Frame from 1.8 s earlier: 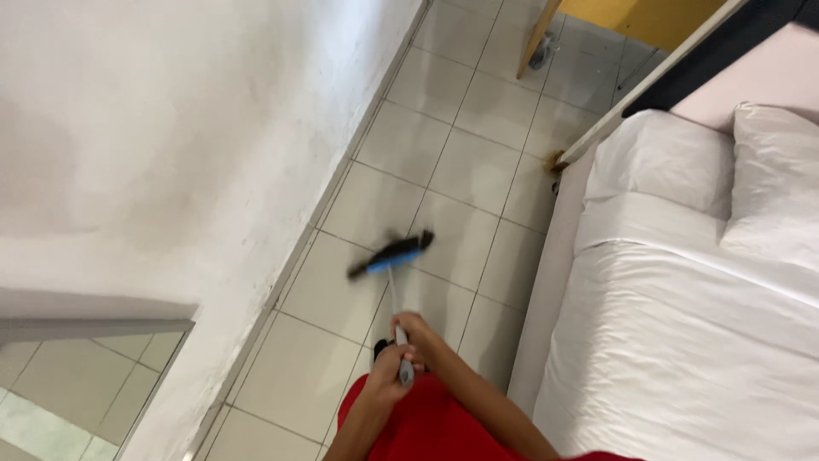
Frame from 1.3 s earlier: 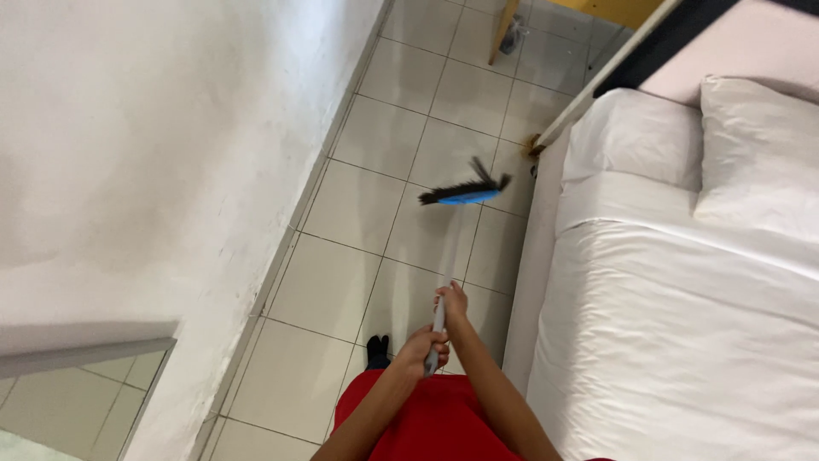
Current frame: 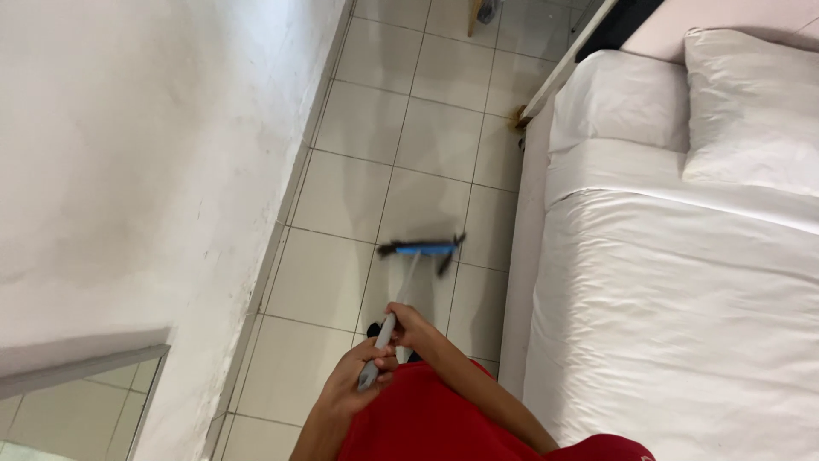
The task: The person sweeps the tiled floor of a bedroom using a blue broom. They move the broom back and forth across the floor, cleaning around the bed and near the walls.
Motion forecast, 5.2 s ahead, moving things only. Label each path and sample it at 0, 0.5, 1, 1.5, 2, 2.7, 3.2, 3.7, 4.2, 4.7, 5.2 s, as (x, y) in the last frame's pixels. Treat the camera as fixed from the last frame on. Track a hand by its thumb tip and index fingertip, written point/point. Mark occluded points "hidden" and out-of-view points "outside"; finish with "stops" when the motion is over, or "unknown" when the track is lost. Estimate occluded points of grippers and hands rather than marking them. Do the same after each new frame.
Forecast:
blue broom with gray handle: (404, 287) (377, 282) (421, 252) (424, 295) (447, 298) (359, 274) (427, 278) (456, 283) (473, 275) (441, 318) (391, 253)
left hand: (388, 353)/(387, 341) (383, 349)/(378, 338) (406, 349)/(410, 327) (411, 379)/(406, 351) (430, 361)/(429, 344) (394, 349)/(388, 331) (403, 361)/(406, 337) (445, 349)/(434, 319) (437, 365)/(435, 325) (370, 383)/(384, 377) (400, 329)/(396, 322)
right hand: (386, 312)/(391, 315) (369, 316)/(375, 318) (403, 299)/(404, 302) (407, 328)/(407, 331) (429, 322)/(428, 325) (363, 321)/(365, 329) (392, 323)/(389, 332) (434, 308)/(429, 316) (435, 313)/(434, 317) (389, 346)/(396, 346) (383, 308)/(382, 312)

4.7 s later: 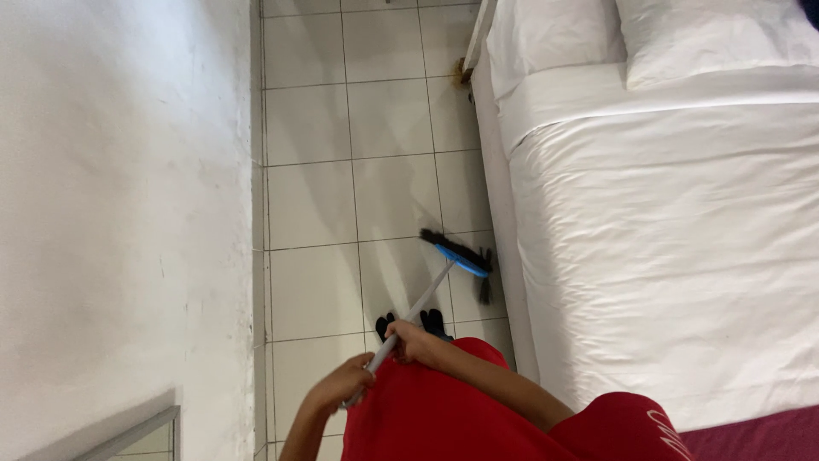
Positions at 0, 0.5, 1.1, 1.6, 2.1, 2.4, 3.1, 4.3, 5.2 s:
blue broom with gray handle: (426, 295) (359, 247) (394, 257) (422, 233) (431, 254) (427, 236) (461, 282) (511, 357) (495, 338)
left hand: (369, 380)/(382, 369) (386, 319)/(384, 312) (399, 305)/(407, 296) (468, 289)/(452, 288) (466, 296)/(455, 297) (472, 287)/(459, 288) (476, 334)/(465, 328) (524, 421)/(516, 416) (492, 399)/(486, 384)
right hand: (387, 336)/(394, 333) (369, 302)/(371, 305) (417, 307)/(415, 312) (450, 304)/(461, 309) (443, 308)/(451, 311) (457, 299)/(465, 303) (456, 334)/(455, 334) (535, 429)/(533, 432) (493, 397)/(494, 405)

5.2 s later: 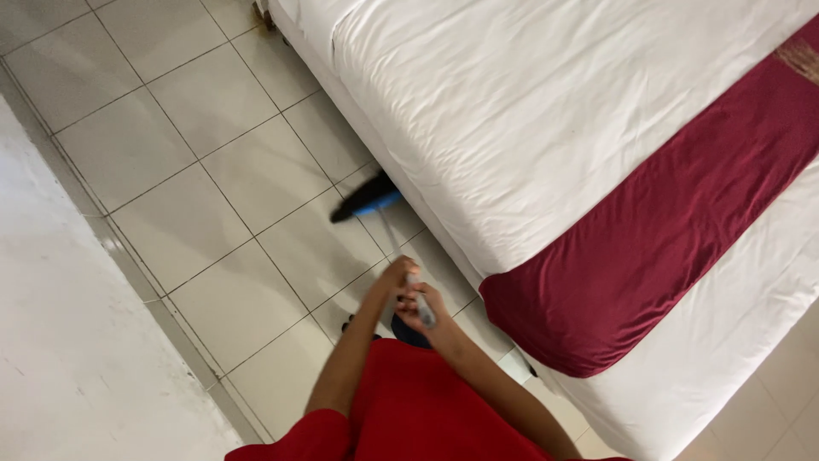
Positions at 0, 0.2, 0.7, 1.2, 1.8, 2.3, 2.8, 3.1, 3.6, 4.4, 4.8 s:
blue broom with gray handle: (392, 237) (410, 259) (328, 243) (348, 273) (240, 287) (317, 276) (283, 260) (236, 302) (310, 296) (367, 239) (389, 279)
left hand: (419, 289)/(408, 280) (449, 310)/(430, 302) (387, 275)/(381, 283) (398, 291)/(395, 293) (307, 297)/(303, 307) (379, 276)/(372, 276) (354, 275)/(355, 284) (306, 316)/(309, 320) (373, 301)/(370, 306) (409, 275)/(406, 281) (444, 305)/(433, 304)
right hand: (412, 284)/(416, 290) (437, 309)/(449, 312) (378, 297)/(386, 300) (388, 305)/(393, 302) (302, 329)/(307, 332) (370, 294)/(372, 294) (352, 309)/(350, 306) (319, 335)/(316, 337) (383, 314)/(386, 315) (414, 293)/(419, 298) (451, 316)/(449, 312)

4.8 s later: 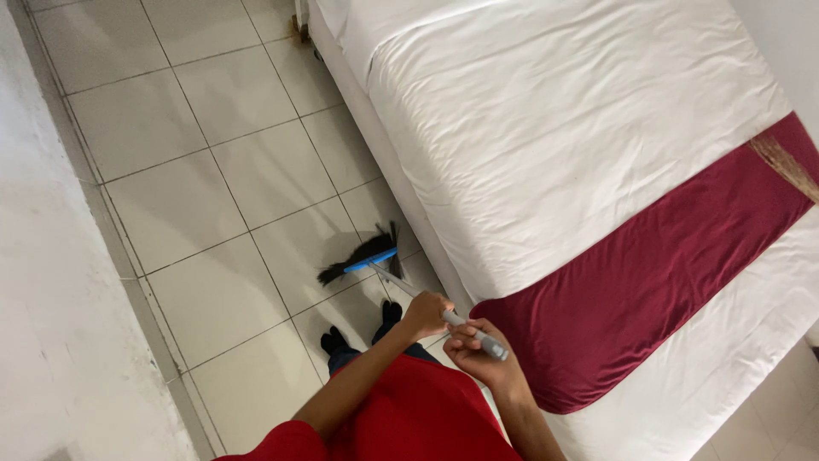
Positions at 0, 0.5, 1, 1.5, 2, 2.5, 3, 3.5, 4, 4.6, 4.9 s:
blue broom with gray handle: (402, 286) (392, 251) (426, 308) (456, 306) (438, 321) (316, 344) (319, 349) (371, 360) (304, 393) (413, 321) (427, 324)
left hand: (445, 322)/(437, 318) (417, 292)/(417, 294) (456, 357)/(453, 357) (484, 339)/(482, 346) (470, 352)/(465, 355) (374, 355)/(372, 356) (382, 359)/(374, 347) (440, 359)/(432, 357) (362, 379)/(359, 382) (470, 336)/(466, 331) (461, 359)/(462, 353)
right hand: (463, 326)/(461, 323) (437, 317)/(441, 317) (478, 374)/(472, 373) (516, 372)/(509, 352) (486, 378)/(484, 369) (383, 400)/(376, 389) (383, 385)/(377, 383) (453, 423)/(452, 406) (372, 419)/(367, 416) (499, 381)/(497, 365) (475, 402)/(480, 389)

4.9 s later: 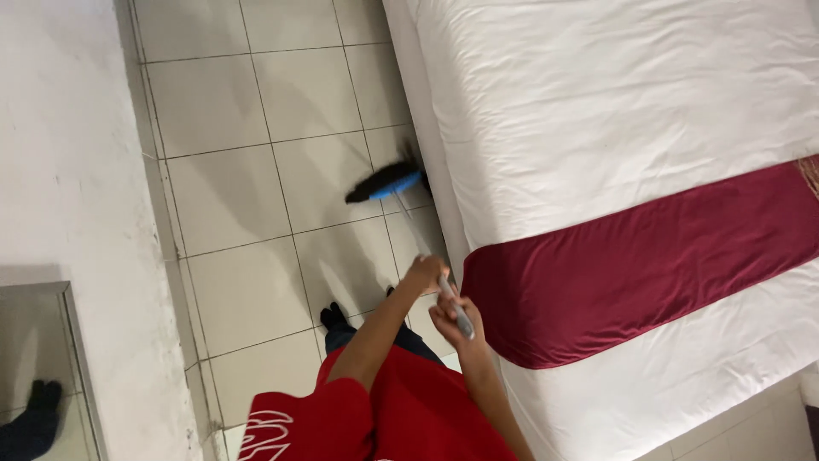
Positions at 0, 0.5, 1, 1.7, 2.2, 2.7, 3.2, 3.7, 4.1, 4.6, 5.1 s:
blue broom with gray handle: (418, 234) (430, 251) (426, 251) (363, 222) (352, 267) (239, 228) (317, 272) (383, 257) (326, 275) (370, 288) (341, 303)
left hand: (444, 283)/(446, 279) (489, 297)/(473, 291) (456, 300)/(460, 301) (420, 266)/(418, 255) (412, 285)/(407, 282) (311, 268)/(312, 259) (376, 305)/(368, 305) (426, 282)/(424, 279) (384, 290)/(372, 276) (429, 315)/(428, 307) (410, 330)/(407, 326)
right hand: (447, 303)/(455, 295) (497, 306)/(498, 291) (472, 316)/(472, 299) (437, 283)/(432, 263) (409, 296)/(413, 282) (321, 303)/(318, 273) (380, 335)/(378, 334) (431, 312)/(434, 312) (395, 328)/(402, 326) (434, 333)/(433, 332) (421, 355)/(410, 332)

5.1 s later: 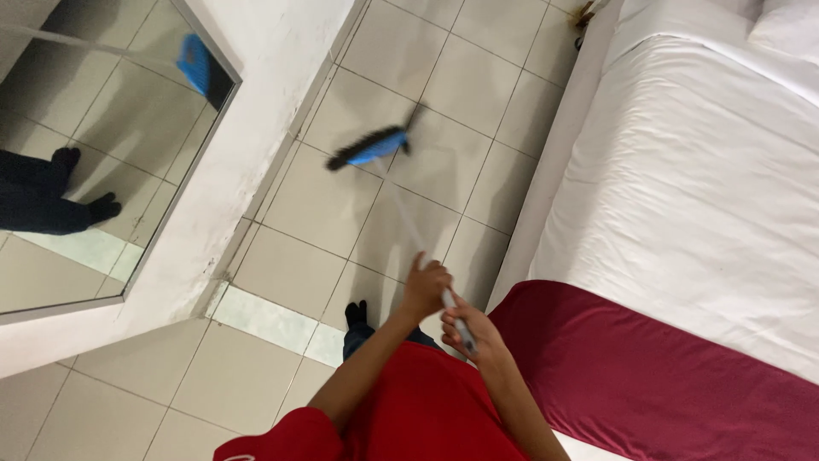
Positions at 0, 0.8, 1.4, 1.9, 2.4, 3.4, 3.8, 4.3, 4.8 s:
blue broom with gray handle: (411, 227) (453, 250) (475, 291) (502, 270) (502, 325) (471, 280) (434, 289) (395, 246) (387, 276)
left hand: (445, 291)/(445, 286) (481, 304)/(479, 300) (500, 352)/(489, 344) (499, 335)/(499, 335) (526, 408)/(519, 398) (493, 345)/(499, 339) (464, 349)/(448, 346) (437, 306)/(424, 312) (422, 334)/(408, 331)
right hand: (446, 309)/(446, 291) (481, 316)/(482, 314) (489, 350)/(495, 351) (503, 354)/(505, 351) (552, 437)/(545, 416) (513, 367)/(514, 367) (441, 358)/(453, 363) (410, 343)/(419, 327) (398, 350)/(411, 338)

